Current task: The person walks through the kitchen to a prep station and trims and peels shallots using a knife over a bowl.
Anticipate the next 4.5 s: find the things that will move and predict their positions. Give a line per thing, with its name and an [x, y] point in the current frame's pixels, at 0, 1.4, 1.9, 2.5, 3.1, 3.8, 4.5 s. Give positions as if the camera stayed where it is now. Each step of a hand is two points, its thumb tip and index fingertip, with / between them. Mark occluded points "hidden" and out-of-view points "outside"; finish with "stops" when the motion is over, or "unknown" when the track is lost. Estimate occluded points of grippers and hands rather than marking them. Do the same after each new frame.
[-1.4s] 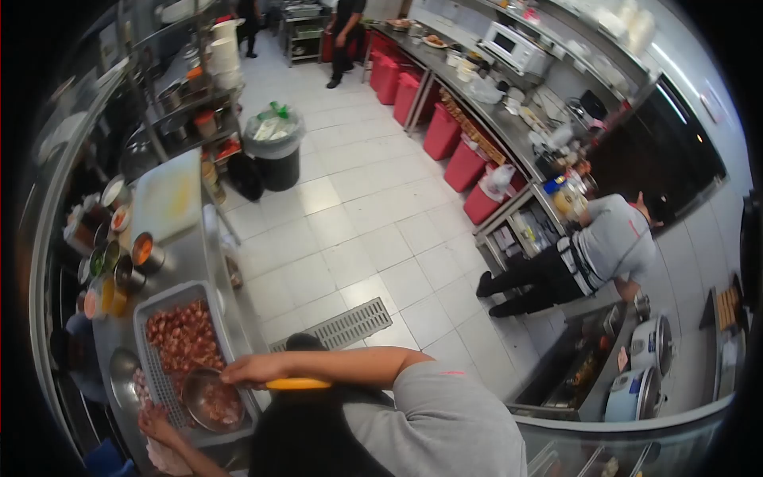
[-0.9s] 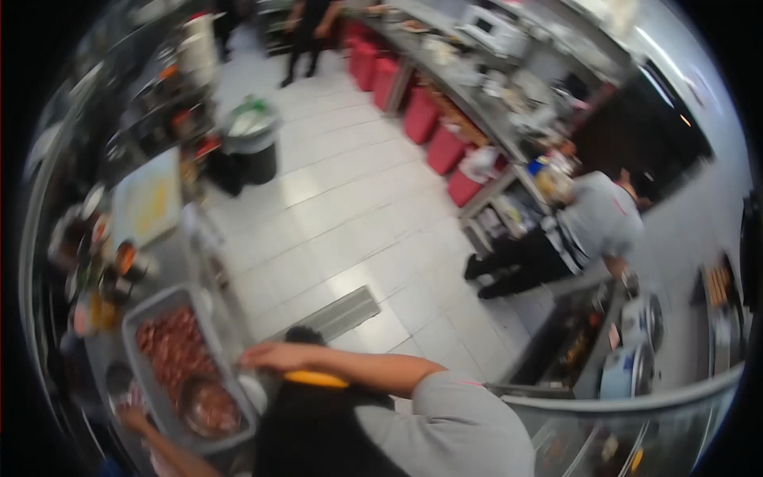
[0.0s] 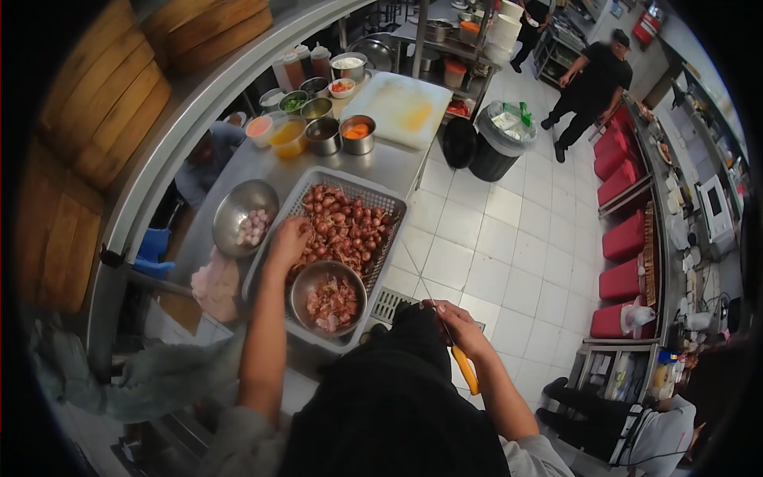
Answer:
yellow-handled kitchen knife: [444, 327] [314, 318] [318, 327] [317, 330] [348, 319] [325, 323] [317, 329]
left hand: [306, 232]/[306, 223] [313, 317]/[309, 296] [311, 324]/[307, 303] [320, 331]/[314, 312] [304, 318]/[302, 301] [300, 312]/[297, 297] [308, 321]/[298, 301]
right hand: [439, 307]/[426, 307] [323, 336]/[318, 292] [329, 346]/[324, 305] [326, 347]/[328, 311] [337, 307]/[346, 296] [333, 337]/[324, 301] [327, 343]/[316, 303]

